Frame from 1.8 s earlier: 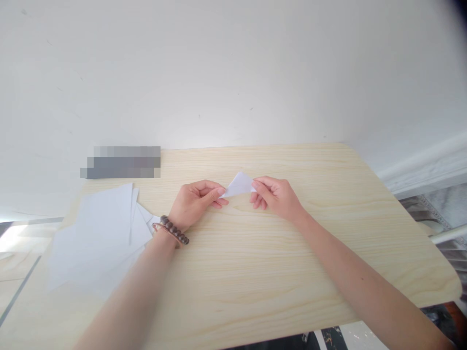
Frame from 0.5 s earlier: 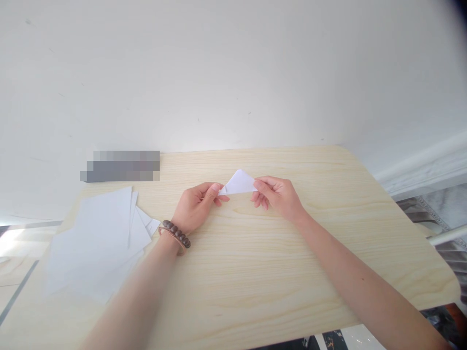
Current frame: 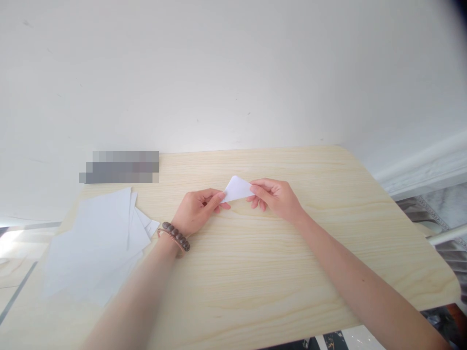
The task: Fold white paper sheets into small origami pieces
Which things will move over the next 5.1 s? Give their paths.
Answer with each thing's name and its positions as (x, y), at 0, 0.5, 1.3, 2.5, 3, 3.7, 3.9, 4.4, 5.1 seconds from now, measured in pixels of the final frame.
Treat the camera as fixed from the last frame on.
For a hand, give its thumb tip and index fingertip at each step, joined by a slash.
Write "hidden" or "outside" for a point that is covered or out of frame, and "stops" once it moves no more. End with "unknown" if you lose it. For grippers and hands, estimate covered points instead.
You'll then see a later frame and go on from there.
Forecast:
small folded white paper: (236, 190) (236, 190) (237, 186) (230, 190) (230, 191) (234, 194) (238, 198) (234, 204) (231, 209)
left hand: (226, 195)/(229, 202) (228, 198)/(228, 200) (227, 195)/(227, 190) (224, 190)/(223, 178) (228, 196)/(226, 182) (230, 200)/(230, 184) (235, 205)/(237, 188) (224, 190)/(239, 193) (228, 195)/(236, 194)
right hand: (252, 189)/(246, 188) (251, 189)/(244, 190) (253, 186)/(247, 185) (243, 206)/(240, 195) (242, 207)/(240, 201) (245, 197)/(242, 191) (246, 195)/(243, 192) (246, 202)/(241, 205) (247, 205)/(240, 201)

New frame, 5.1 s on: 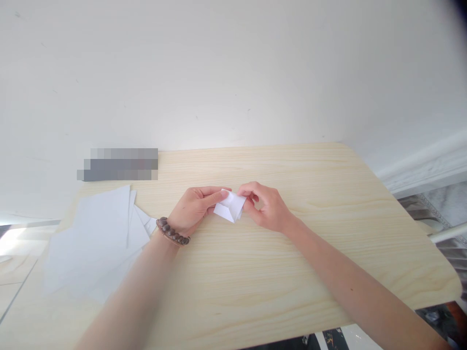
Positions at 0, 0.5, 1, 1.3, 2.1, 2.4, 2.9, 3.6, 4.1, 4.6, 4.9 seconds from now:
small folded white paper: (231, 207) (230, 207) (231, 207) (234, 199) (232, 195) (234, 199) (231, 199) (226, 192) (227, 197) (220, 201) (222, 187)
left hand: (228, 192)/(236, 191) (229, 193)/(234, 193) (232, 192)/(233, 195) (234, 198)/(238, 195) (238, 204)/(235, 204) (232, 198)/(237, 207) (234, 203)/(232, 206) (233, 200)/(231, 198) (223, 189)/(224, 198) (219, 187)/(220, 194) (225, 192)/(225, 190)
right hand: (247, 203)/(240, 198) (239, 199)/(246, 208) (241, 198)/(252, 209) (244, 191)/(250, 204) (243, 192)/(246, 203) (243, 194)/(244, 201) (234, 184)/(234, 192) (235, 187)/(234, 192) (233, 190)/(234, 194) (232, 196)/(233, 205) (235, 189)/(235, 198)

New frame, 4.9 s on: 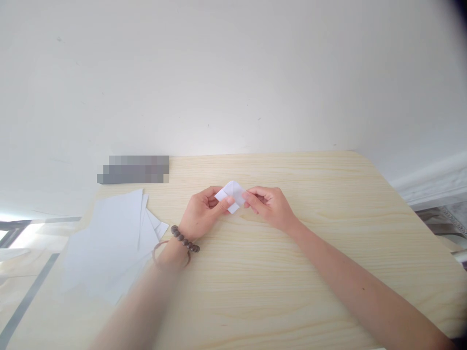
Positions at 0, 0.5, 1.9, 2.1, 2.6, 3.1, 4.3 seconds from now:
small folded white paper: (231, 194) (235, 193) (235, 203) stops
left hand: (235, 200)/(234, 197) (236, 205)/(231, 192) (227, 206)/(234, 200) (229, 204)/(232, 202) (230, 202)/(230, 199) stops
right hand: (245, 197)/(244, 206) (247, 194)/(250, 204) (247, 208)/(239, 205) (247, 201)/(241, 204) (249, 199)/(246, 203) (247, 196)/(249, 202) (246, 195)/(248, 194)

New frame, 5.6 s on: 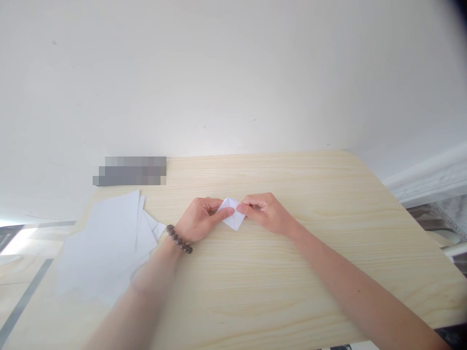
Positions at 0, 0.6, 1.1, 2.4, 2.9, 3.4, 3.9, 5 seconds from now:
small folded white paper: (233, 213) (236, 206) (234, 204) (236, 200) (234, 193) (235, 195) (231, 202) (234, 208)
left hand: (233, 211)/(235, 214) (227, 203)/(235, 204) (227, 201)/(228, 215) (232, 203)/(235, 209) (224, 191)/(231, 190) (230, 200)/(228, 196) (228, 201)/(229, 195) (229, 205)/(234, 207)
right hand: (239, 208)/(243, 219) (244, 199)/(245, 212) (247, 197)/(256, 209) (247, 196)/(247, 204) (250, 194)/(244, 190) (246, 196)/(246, 195) (246, 200)/(243, 200) (250, 204)/(236, 204)

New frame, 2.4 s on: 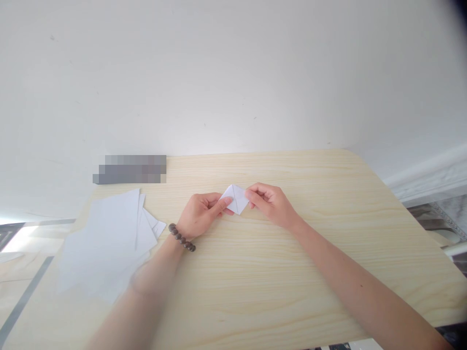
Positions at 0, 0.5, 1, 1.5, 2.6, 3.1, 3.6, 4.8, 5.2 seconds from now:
small folded white paper: (236, 198) (234, 192) (235, 194) (231, 200) (234, 207) (236, 208) (235, 210) (237, 199) (231, 195)
left hand: (232, 202)/(235, 207) (224, 190)/(232, 188) (230, 198)/(228, 194) (228, 199)/(229, 193) (229, 203)/(234, 205) (231, 205)/(236, 206) (232, 204)/(236, 210) (229, 197)/(229, 200) (234, 206)/(229, 207)
right hand: (247, 194)/(247, 203) (250, 192)/(244, 188) (246, 195)/(246, 193) (246, 199)/(243, 198) (250, 202)/(236, 202) (241, 205)/(239, 204) (239, 204)/(241, 209) (247, 192)/(246, 202) (241, 200)/(239, 200)

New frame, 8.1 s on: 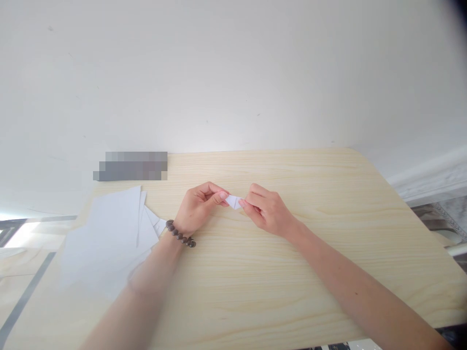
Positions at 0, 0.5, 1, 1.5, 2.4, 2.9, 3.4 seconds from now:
left hand: (228, 194)/(227, 197) (233, 195)/(233, 193) (233, 200)/(234, 192) (234, 200)/(236, 193) (232, 201)/(231, 193) (233, 201)/(233, 191) (234, 201)/(237, 194)
right hand: (244, 204)/(254, 214) (240, 207)/(246, 213) (236, 214)/(243, 211) (238, 206)/(245, 213) (244, 201)/(246, 202) (245, 202)/(242, 202) (243, 202)/(240, 201)

